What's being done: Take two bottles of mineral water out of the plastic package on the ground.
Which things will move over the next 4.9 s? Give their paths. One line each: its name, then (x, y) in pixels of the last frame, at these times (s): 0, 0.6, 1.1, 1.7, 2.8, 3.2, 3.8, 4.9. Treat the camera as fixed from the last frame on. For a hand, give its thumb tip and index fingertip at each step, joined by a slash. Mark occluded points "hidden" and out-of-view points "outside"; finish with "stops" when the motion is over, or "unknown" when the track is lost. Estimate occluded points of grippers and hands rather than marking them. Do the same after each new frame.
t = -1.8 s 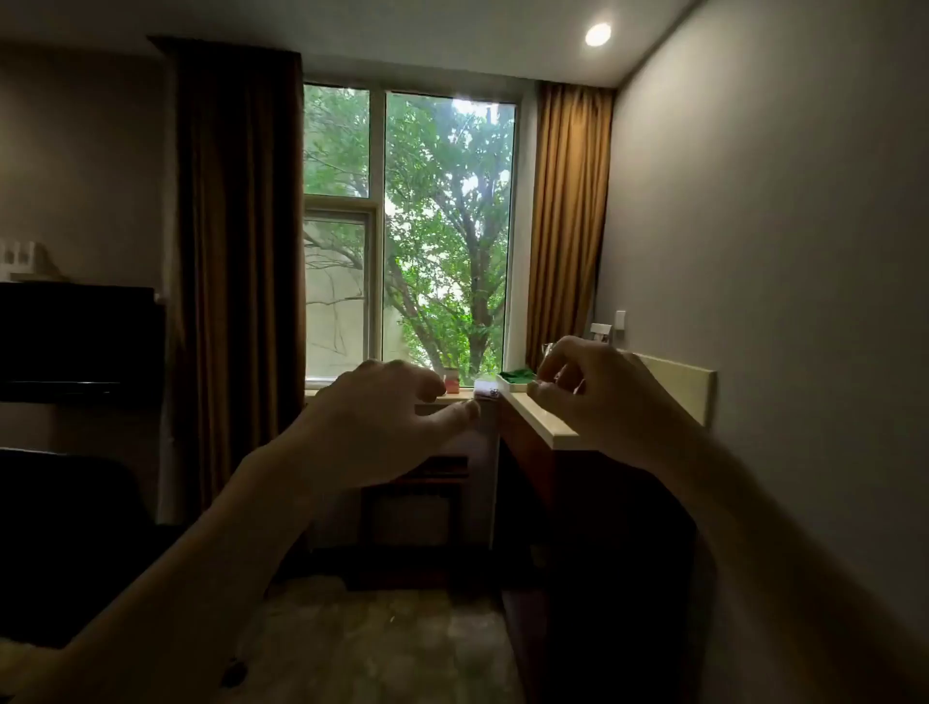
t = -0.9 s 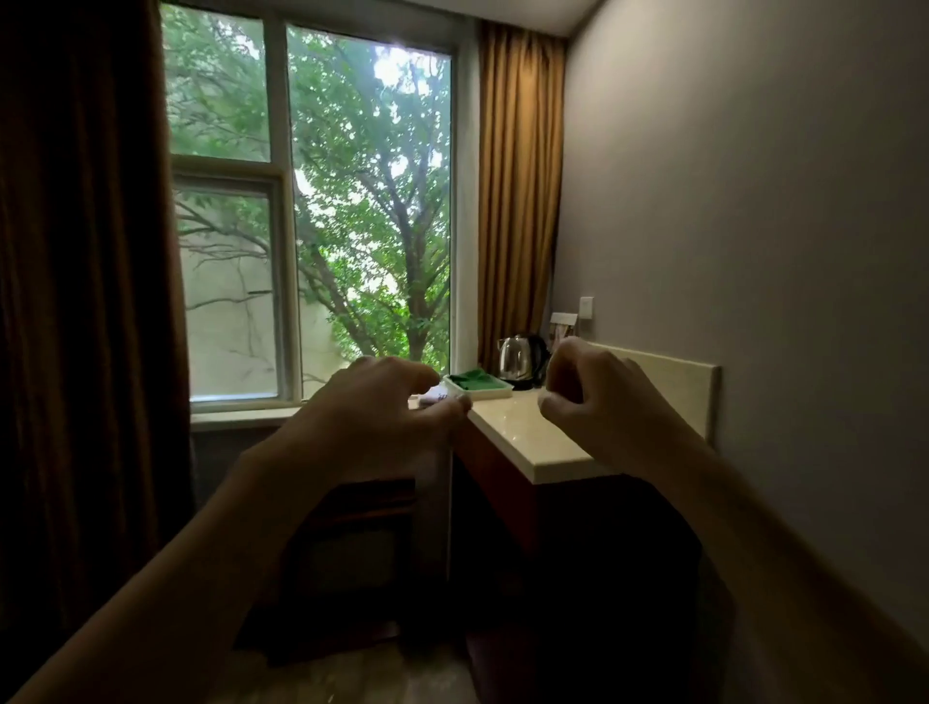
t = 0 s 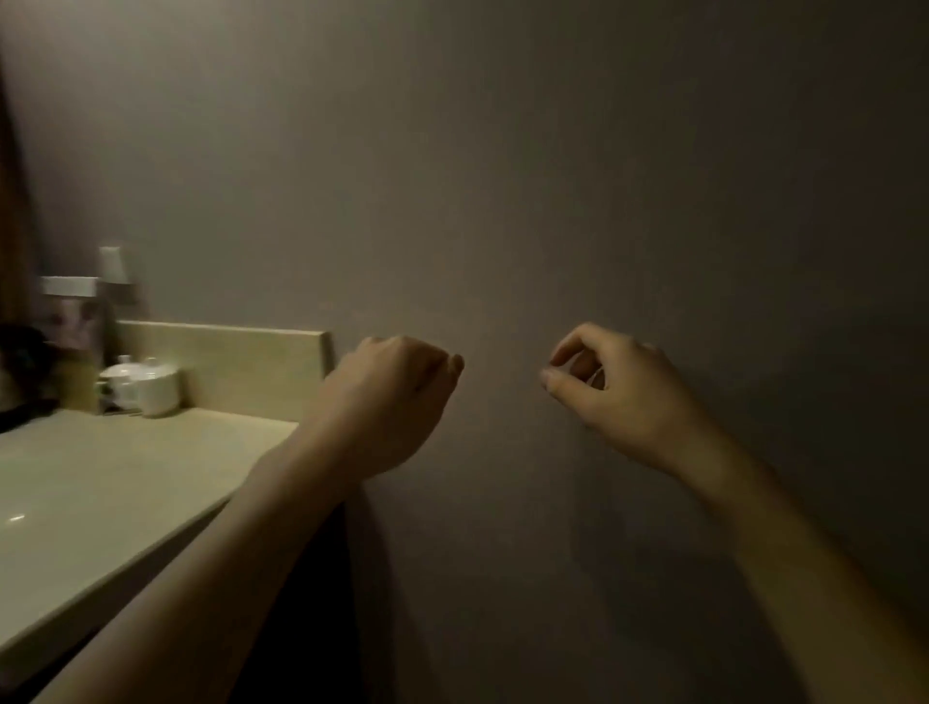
left hand: (458, 350)/(436, 392) (594, 461)/(591, 470) (737, 652)/(737, 661) outside outside outside outside outside
right hand: (539, 368)/(550, 367) (641, 463)/(649, 467) (772, 669)/(778, 675) outside outside outside outside outside

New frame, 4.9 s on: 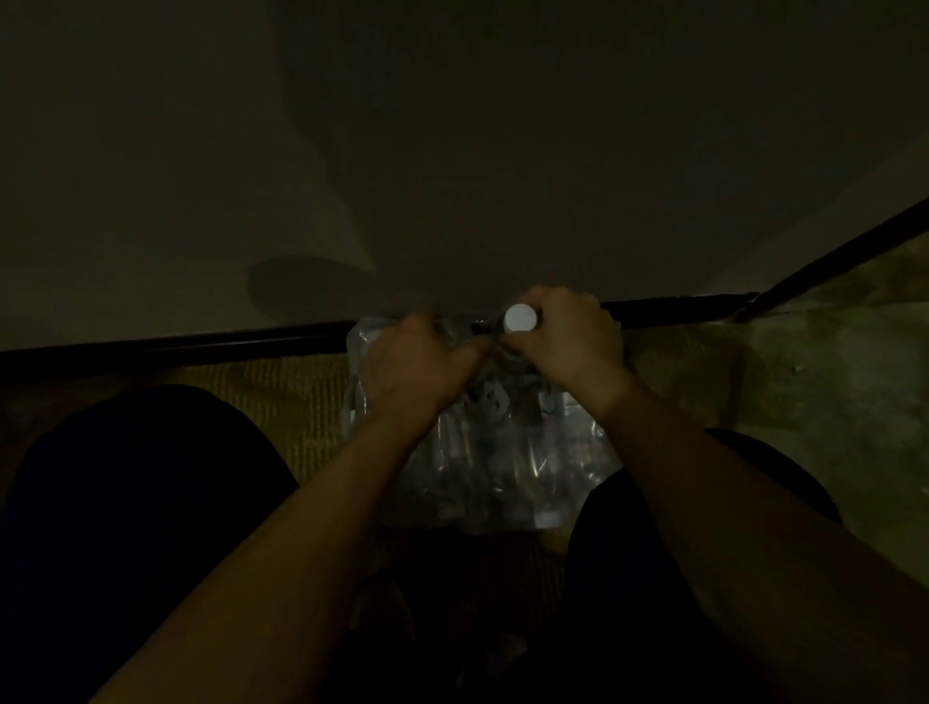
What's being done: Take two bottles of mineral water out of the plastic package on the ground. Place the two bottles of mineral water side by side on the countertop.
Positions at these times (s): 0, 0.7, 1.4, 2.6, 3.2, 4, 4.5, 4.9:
clear water bottle with white cap: (424, 363) (647, 488) hidden hidden hidden hidden hidden hidden
clear water bottle with white cap: (517, 331) (654, 249) hidden hidden hidden hidden hidden hidden
left hand: (492, 326)/(460, 331) (613, 524)/(581, 537) unknown
right hand: (508, 325)/(517, 309) (706, 162)/(725, 201) unknown

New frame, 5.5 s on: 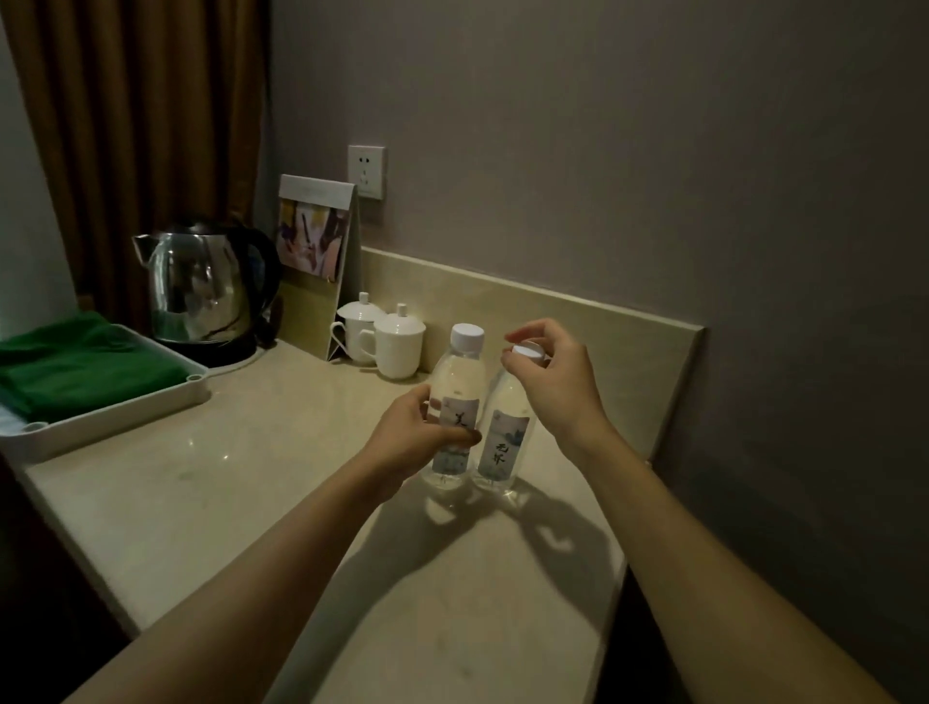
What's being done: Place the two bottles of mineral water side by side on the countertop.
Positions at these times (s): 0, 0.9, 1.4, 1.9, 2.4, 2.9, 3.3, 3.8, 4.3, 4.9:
clear water bottle with white cap: (456, 408) (431, 358) (439, 355) (441, 344) (445, 339) (448, 335) (446, 335) (447, 333) (448, 332) (437, 334)
clear water bottle with white cap: (507, 422) (458, 365) (470, 365) (472, 351) (474, 347) (477, 347) (480, 348) (481, 346) (482, 345) (472, 346)
left hand: (477, 436)/(463, 393) (439, 381)/(439, 356) (442, 389)/(425, 374) (437, 371)/(418, 377) (439, 365)/(425, 373) (440, 363)/(428, 374) (439, 362)/(428, 370) (439, 362)/(426, 373) (440, 362)/(428, 373) (436, 370)/(421, 372)
right hand: (508, 349)/(507, 335) (462, 309)/(472, 295) (448, 400)/(474, 382) (452, 380)/(484, 376) (455, 376)/(487, 371) (458, 379)/(488, 373) (462, 379)/(491, 376) (459, 380)/(487, 380) (458, 380)/(486, 383) (438, 375)/(478, 386)

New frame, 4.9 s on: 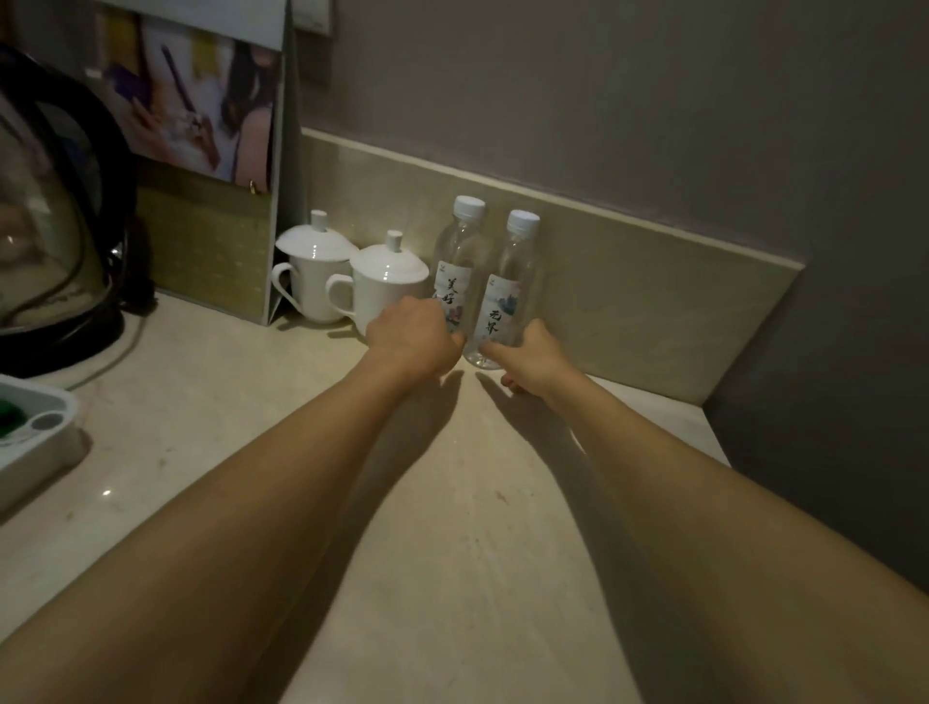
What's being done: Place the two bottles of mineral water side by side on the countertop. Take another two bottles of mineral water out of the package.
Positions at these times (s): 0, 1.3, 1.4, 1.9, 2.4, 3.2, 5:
left hand: (465, 330)/(434, 332) outside outside outside outside outside outside
right hand: (472, 339)/(505, 341) outside outside outside outside outside outside

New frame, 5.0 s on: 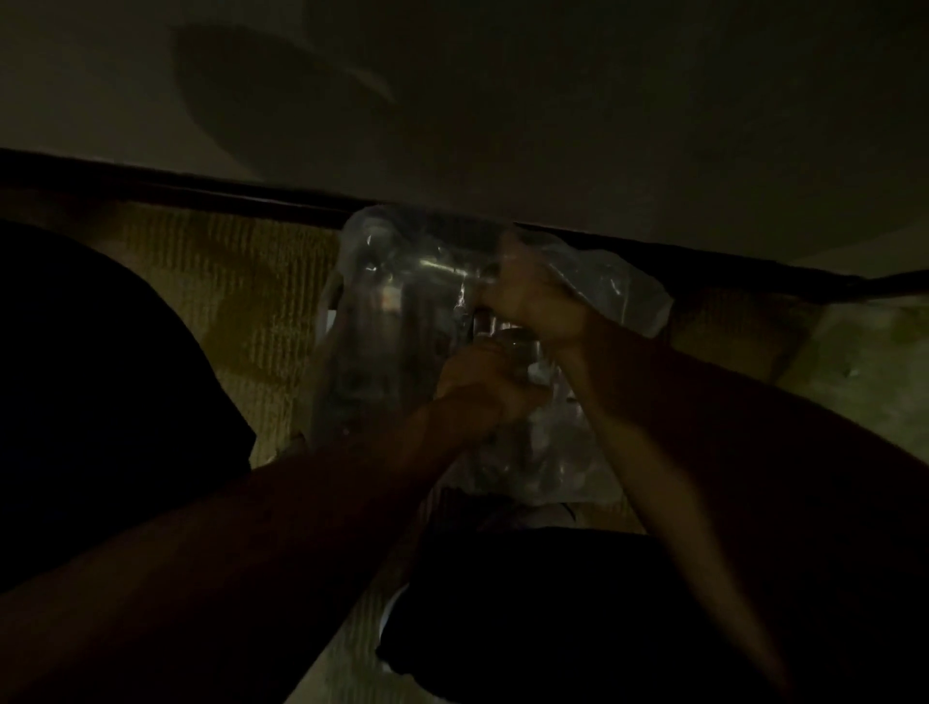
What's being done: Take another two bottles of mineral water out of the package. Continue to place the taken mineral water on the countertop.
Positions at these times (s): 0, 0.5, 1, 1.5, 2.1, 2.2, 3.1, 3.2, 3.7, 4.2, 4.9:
clear water bottle with white cap: hidden (512, 367) (410, 383) (365, 653) hidden hidden hidden hidden hidden hidden hidden
clear water bottle with white cap: hidden (500, 282) (537, 318) outside hidden hidden hidden hidden hidden hidden hidden
left hand: (547, 387)/(528, 360) (558, 402)/(506, 311) (507, 350)/(380, 353) outside/(334, 643) unknown
right hand: (466, 290)/(487, 240) (507, 260)/(497, 278) (566, 296)/(562, 323) outside unknown

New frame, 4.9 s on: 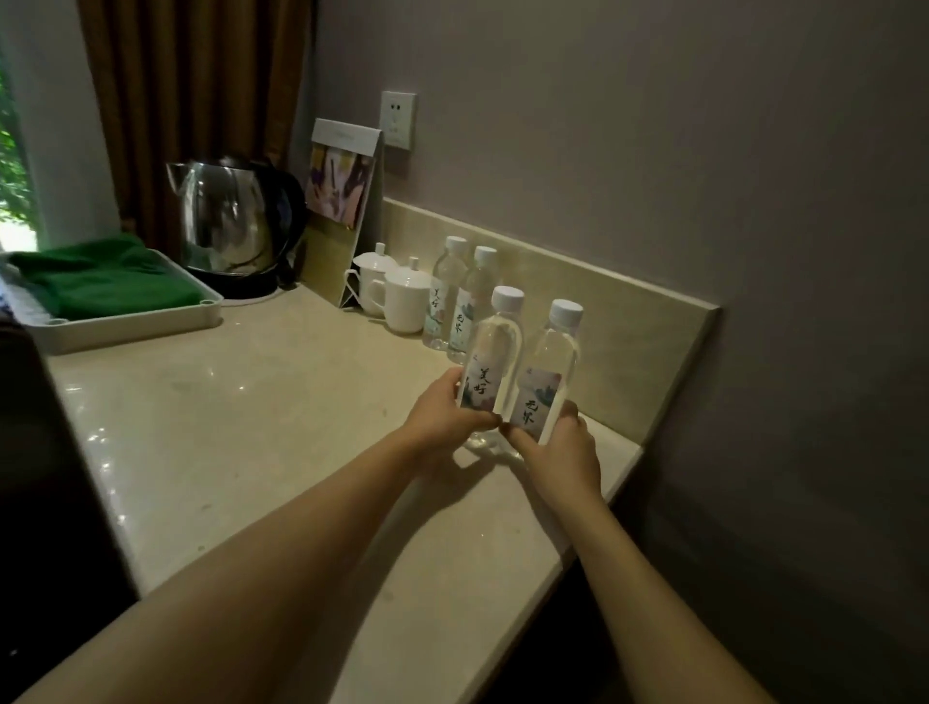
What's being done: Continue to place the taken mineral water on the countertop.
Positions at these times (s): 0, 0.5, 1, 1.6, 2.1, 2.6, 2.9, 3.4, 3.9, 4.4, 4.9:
clear water bottle with white cap: (489, 369) (499, 347) (500, 340) (508, 327) (511, 322) (510, 321) (510, 320) (511, 320) (510, 323) (511, 319) (499, 312)
clear water bottle with white cap: (543, 382) (543, 365) (543, 359) (548, 345) (548, 340) (548, 339) (547, 338) (548, 338) (550, 341) (550, 339) (542, 333)
left hand: (501, 419)/(488, 377) (498, 395)/(486, 369) (498, 379)/(488, 367) (502, 358)/(485, 355) (505, 352)/(484, 352) (506, 352)/(481, 351) (507, 352)/(480, 352) (506, 352)/(479, 351) (503, 354)/(480, 355) (504, 353)/(479, 355) (492, 341)/(473, 344)
right hand: (502, 423)/(539, 408) (500, 398)/(547, 398) (502, 387)/(543, 395) (513, 371)/(549, 381) (515, 365)/(551, 374) (514, 365)/(550, 373) (513, 366)/(549, 374) (513, 366)/(548, 374) (511, 369)/(551, 376) (513, 367)/(548, 374) (517, 361)/(554, 370)

